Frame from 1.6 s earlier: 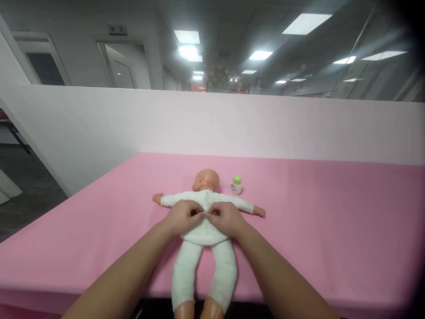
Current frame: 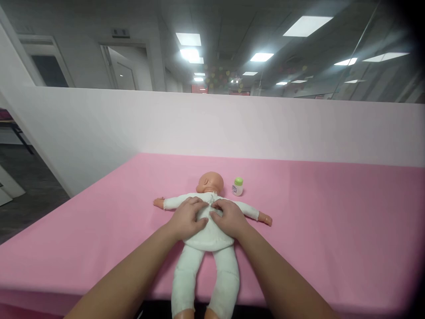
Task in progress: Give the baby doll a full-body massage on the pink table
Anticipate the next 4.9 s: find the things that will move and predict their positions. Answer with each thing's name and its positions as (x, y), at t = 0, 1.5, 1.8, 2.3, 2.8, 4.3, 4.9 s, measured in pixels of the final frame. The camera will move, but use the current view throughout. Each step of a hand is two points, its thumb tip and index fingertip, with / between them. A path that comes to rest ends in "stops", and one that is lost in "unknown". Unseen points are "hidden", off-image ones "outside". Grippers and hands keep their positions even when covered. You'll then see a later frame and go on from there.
baby doll in white outfit: (208, 229) (208, 235) (209, 234) (209, 234) (209, 238) (204, 223) (205, 220)
left hand: (205, 220)/(211, 205) (205, 215)/(203, 214) (205, 214)/(205, 203) (206, 216)/(209, 197) (205, 215)/(205, 204) (193, 198)/(187, 210) (195, 199)/(192, 200)
right hand: (213, 212)/(213, 211) (215, 210)/(215, 215) (216, 207)/(217, 210) (217, 207)/(216, 199) (215, 209)/(217, 210) unknown

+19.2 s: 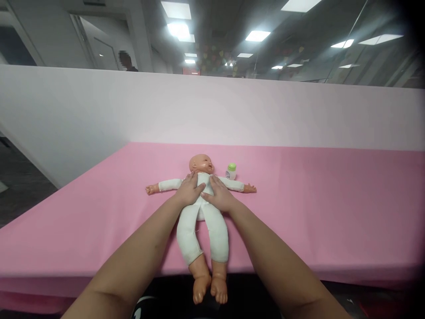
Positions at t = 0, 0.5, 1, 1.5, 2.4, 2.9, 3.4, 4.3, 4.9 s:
baby doll in white outfit: (202, 201) (203, 203) (203, 203) (205, 202) (205, 202) (204, 213) (206, 213) (208, 216) (209, 217)
left hand: (205, 183)/(198, 172) (205, 185)/(203, 175) (203, 184)/(199, 174) (204, 185)/(199, 174) (203, 184)/(195, 181) (195, 172)/(192, 169) (198, 166)/(200, 168) (202, 172)/(201, 160) (204, 169)/(201, 162)
right hand: (201, 193)/(209, 176) (205, 184)/(206, 172) (204, 187)/(205, 176) (205, 187)/(206, 176) (208, 185)/(214, 179) (219, 172)/(222, 167) (215, 165)/(211, 168) (212, 171)/(214, 162) (212, 169)/(214, 164)

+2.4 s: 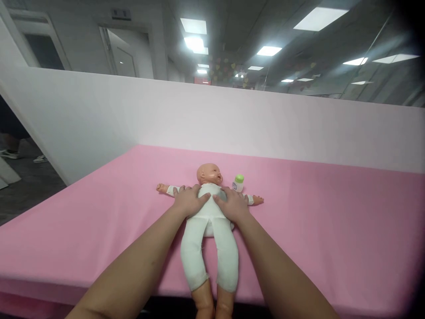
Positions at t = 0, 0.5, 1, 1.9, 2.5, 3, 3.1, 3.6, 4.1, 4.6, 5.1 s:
baby doll in white outfit: (210, 214) (209, 225) (210, 225) (212, 229) stops
left hand: (209, 194)/(201, 189) (202, 181)/(199, 177) (206, 175)/(207, 177) (210, 181)/(208, 168) (211, 179)/(209, 171) (211, 177)/(208, 171) (211, 177)/(208, 171) (209, 177)/(208, 171) (215, 181)/(210, 170) (210, 179)/(208, 171) (210, 180)/(209, 171)
right hand: (215, 195)/(221, 189) (227, 183)/(229, 178) (223, 175)/(218, 177) (220, 181)/(222, 171) (219, 179)/(221, 173) (221, 177)/(221, 173) (222, 178)/(221, 173) (220, 180)/(222, 172) (218, 182)/(224, 172) (220, 180)/(221, 170) (222, 181)/(223, 171)

